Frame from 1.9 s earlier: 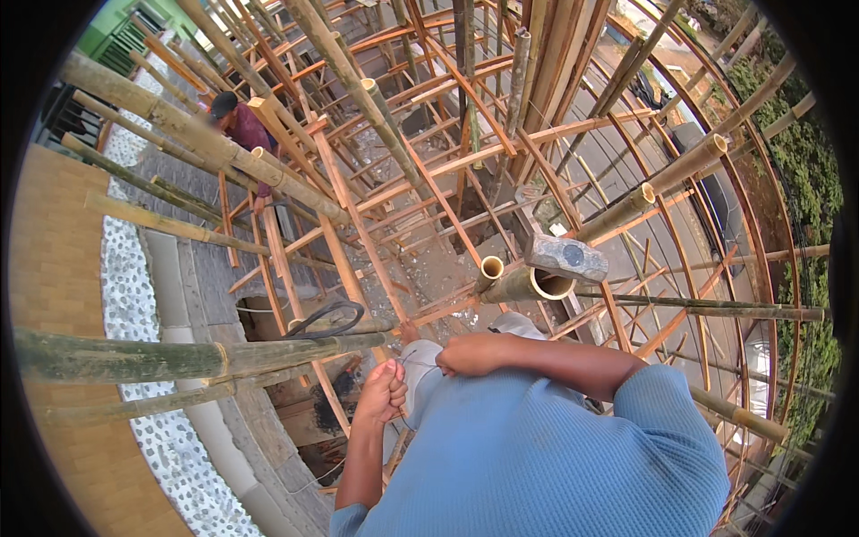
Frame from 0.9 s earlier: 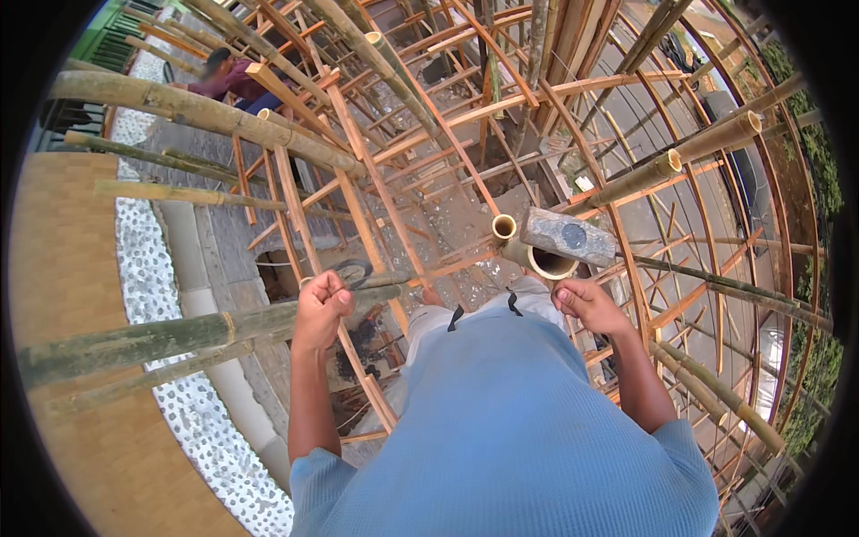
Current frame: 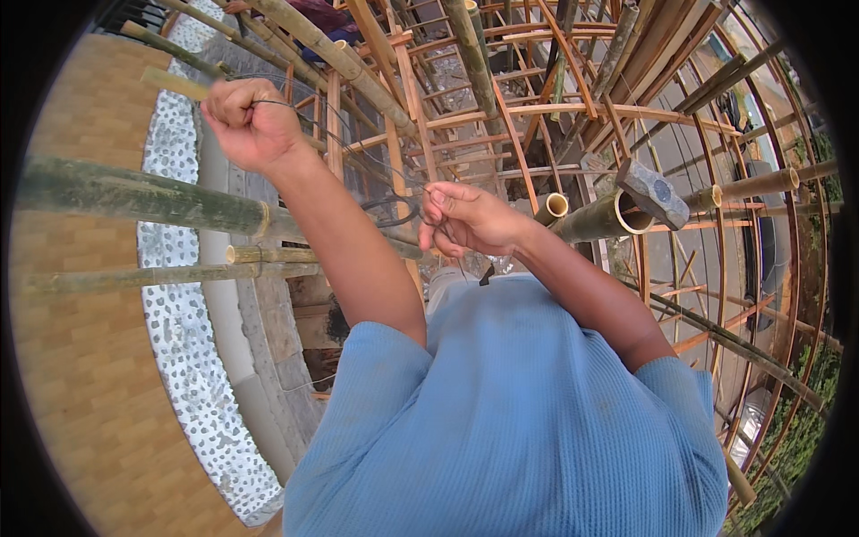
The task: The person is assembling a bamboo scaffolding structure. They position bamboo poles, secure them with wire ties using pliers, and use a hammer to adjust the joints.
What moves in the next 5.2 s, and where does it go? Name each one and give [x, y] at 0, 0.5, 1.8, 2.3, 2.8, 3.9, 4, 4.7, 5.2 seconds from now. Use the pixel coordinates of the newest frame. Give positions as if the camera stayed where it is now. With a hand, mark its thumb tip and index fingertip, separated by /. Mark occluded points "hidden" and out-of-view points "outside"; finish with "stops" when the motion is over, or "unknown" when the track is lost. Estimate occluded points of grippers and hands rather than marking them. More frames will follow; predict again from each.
thin dark tie wire: [360, 156] [411, 234] [484, 233] [487, 225] [481, 209] [457, 248] [456, 245] [458, 238] [489, 210]
left hand: [201, 95]/[225, 114] [282, 159]/[288, 191] [379, 148]/[409, 165] [384, 118]/[418, 145] [360, 130]/[397, 126] [333, 147]/[373, 134] [331, 146]/[366, 149] [329, 145]/[360, 171] [354, 152]/[398, 132]
right hand: [436, 194]/[441, 217] [487, 252]/[496, 269] [536, 261]/[533, 280] [533, 267]/[528, 274] [526, 256]/[530, 263] [520, 287]/[527, 291] [521, 290]/[521, 293] [533, 286]/[539, 287] [546, 251]/[553, 253]

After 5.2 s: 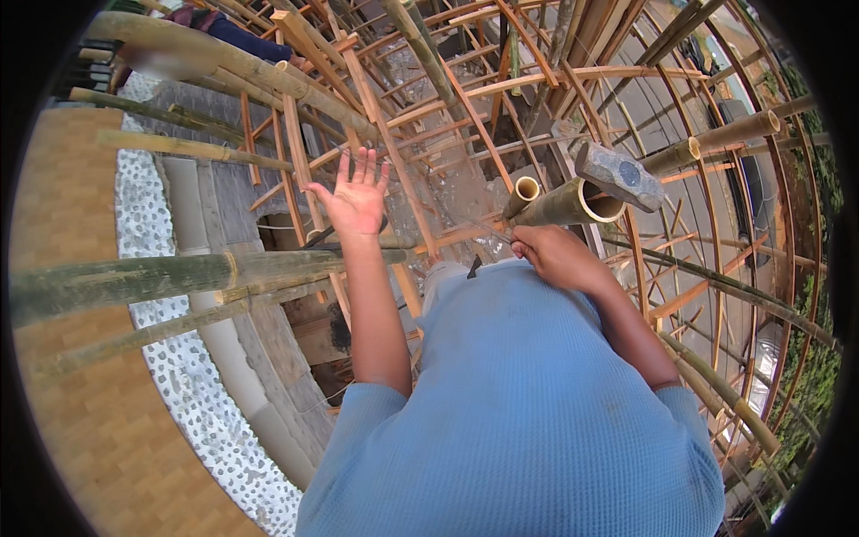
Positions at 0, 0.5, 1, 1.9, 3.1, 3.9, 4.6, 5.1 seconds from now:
thin dark tie wire: [450, 215] [444, 217] [443, 185] [435, 205] [432, 229] [421, 200] [422, 194] [398, 191]
left hand: [303, 183]/[344, 151] [342, 159]/[374, 170] [308, 144]/[363, 148] [331, 144]/[353, 154] [322, 130]/[343, 160] [295, 147]/[322, 150] [329, 143]/[337, 153] [248, 161]/[276, 156]
right hand: [516, 247]/[524, 247] [485, 247]/[491, 258] [483, 231]/[477, 245] [487, 238]/[473, 231] [473, 256]/[477, 261] [469, 227]/[485, 256] [468, 225]/[490, 235] [474, 240]/[501, 265]

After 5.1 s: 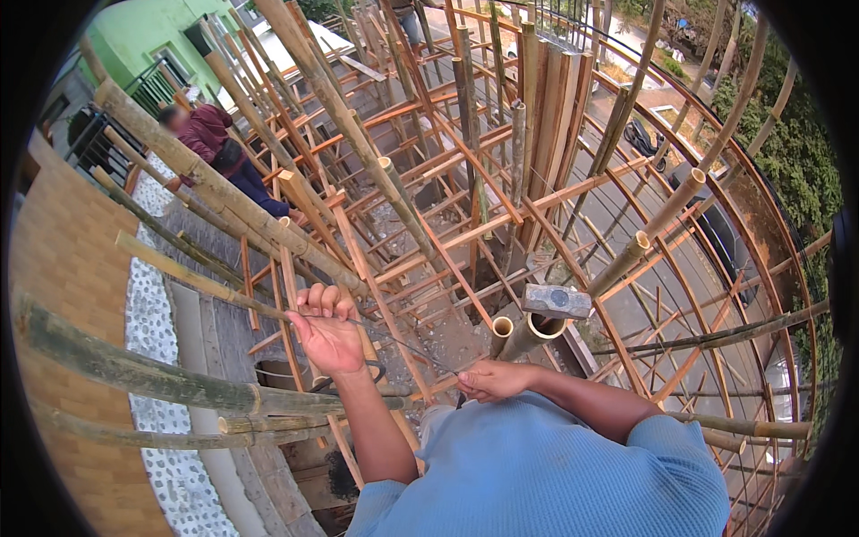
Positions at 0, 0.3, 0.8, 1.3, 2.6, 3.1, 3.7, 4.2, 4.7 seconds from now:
thin dark tie wire: [396, 341] [392, 347] [391, 348] [394, 352] [435, 369] [445, 378] [470, 418] [539, 389] [540, 346]
left hand: [281, 311]/[304, 310] [266, 320]/[298, 321] [274, 306]/[293, 322] [297, 315]/[307, 329] [428, 373]/[441, 394] [448, 398]/[454, 420] [444, 425]/[435, 432] [468, 401]/[460, 403] [475, 338]/[476, 335]
right hand: [458, 373]/[484, 391] [456, 374]/[482, 390] [451, 373]/[472, 387] [450, 370]/[460, 377] [458, 332]/[441, 342] [440, 303]/[428, 326] [544, 377]/[517, 411] [607, 357]/[598, 363] [551, 318]/[547, 326]

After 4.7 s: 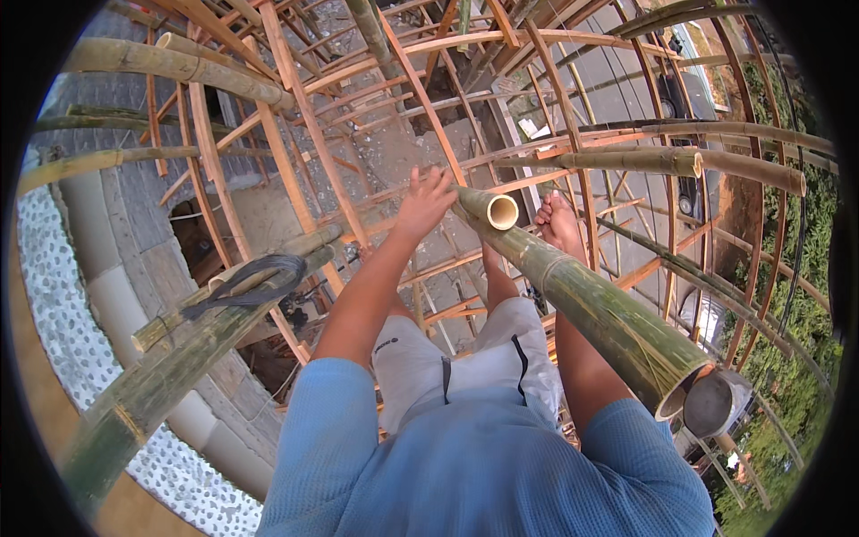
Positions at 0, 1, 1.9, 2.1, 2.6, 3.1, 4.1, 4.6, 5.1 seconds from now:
thin dark tie wire: [529, 226] [495, 182] [484, 191] [487, 188] [507, 193] [474, 239] [458, 283] [455, 280] [535, 261]
left hand: [443, 198]/[445, 194] [486, 181]/[491, 165] [477, 183]/[464, 160] [485, 190]/[483, 197] [491, 193]/[491, 196] [414, 235]/[417, 236] [456, 287]/[461, 287] [447, 281]/[447, 276] [450, 288]/[439, 275]
right hand: [552, 192]/[545, 203] [498, 182]/[494, 192] [488, 187]/[486, 190] [490, 185]/[488, 188] [521, 189]/[516, 190] [544, 235]/[543, 234] [460, 281]/[456, 278] [460, 271]/[459, 251] [606, 324]/[599, 323]

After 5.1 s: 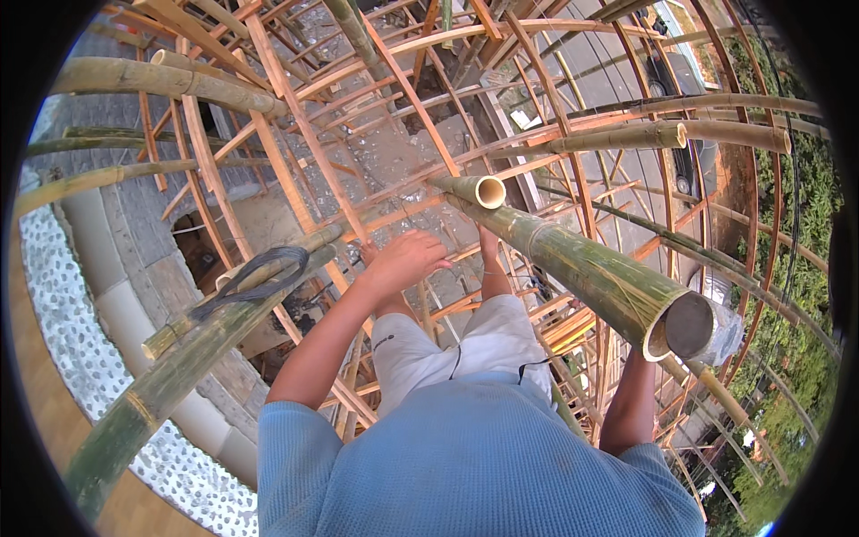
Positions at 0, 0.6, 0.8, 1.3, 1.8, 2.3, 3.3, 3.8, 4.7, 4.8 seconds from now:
thin dark tie wire: [530, 242] [595, 226] [532, 170] [525, 182] [512, 230] [491, 246] [494, 234] [497, 238] stops
left hand: [449, 269]/[437, 258] [447, 252]/[447, 239] [431, 166]/[428, 134] [441, 202]/[436, 211] [476, 220]/[487, 231] [487, 220]/[491, 240] [486, 232]/[486, 249] [492, 262]/[492, 267] [488, 245]/[488, 251] [488, 247]/[489, 254]
right hand: [603, 299]/[597, 300] [636, 246]/[633, 244] [566, 157]/[564, 161] [566, 172]/[562, 176] [558, 275]/[561, 273] [479, 272]/[478, 268] [508, 235]/[505, 232] [518, 227]/[513, 222] [517, 238]/[513, 236] [517, 239]/[514, 236]

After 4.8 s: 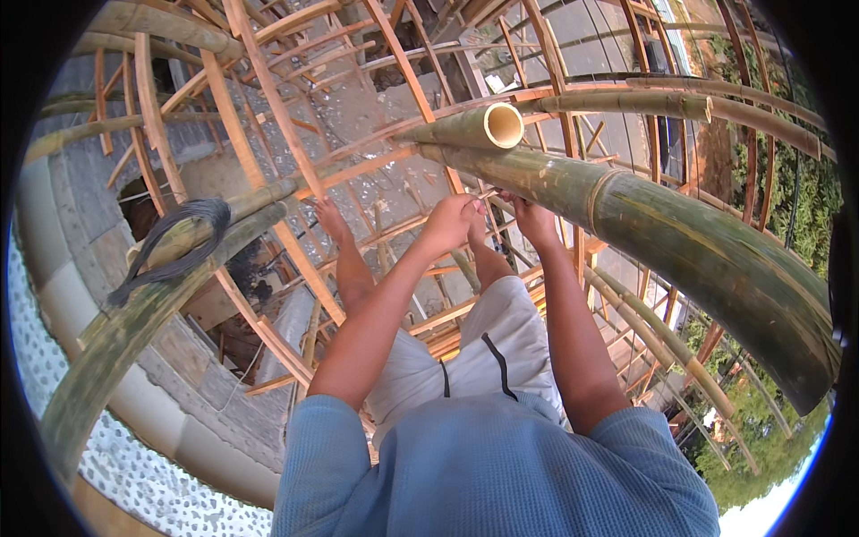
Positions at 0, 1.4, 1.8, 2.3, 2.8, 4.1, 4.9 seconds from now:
thin dark tie wire: [491, 196] [484, 215] [476, 203] [484, 200] [479, 208] [468, 209] [430, 174]
left hand: [477, 199]/[477, 209] [492, 228]/[496, 235] [470, 217]/[475, 212] [468, 220]/[473, 214] [466, 217]/[470, 214] [465, 223]/[470, 219] [420, 179]/[420, 173]
right hand: [513, 192]/[508, 189] [483, 200]/[472, 189] [480, 195]/[478, 203] [488, 194]/[487, 197] [484, 196]/[485, 193] [473, 180]/[464, 187] [441, 190]/[442, 187]

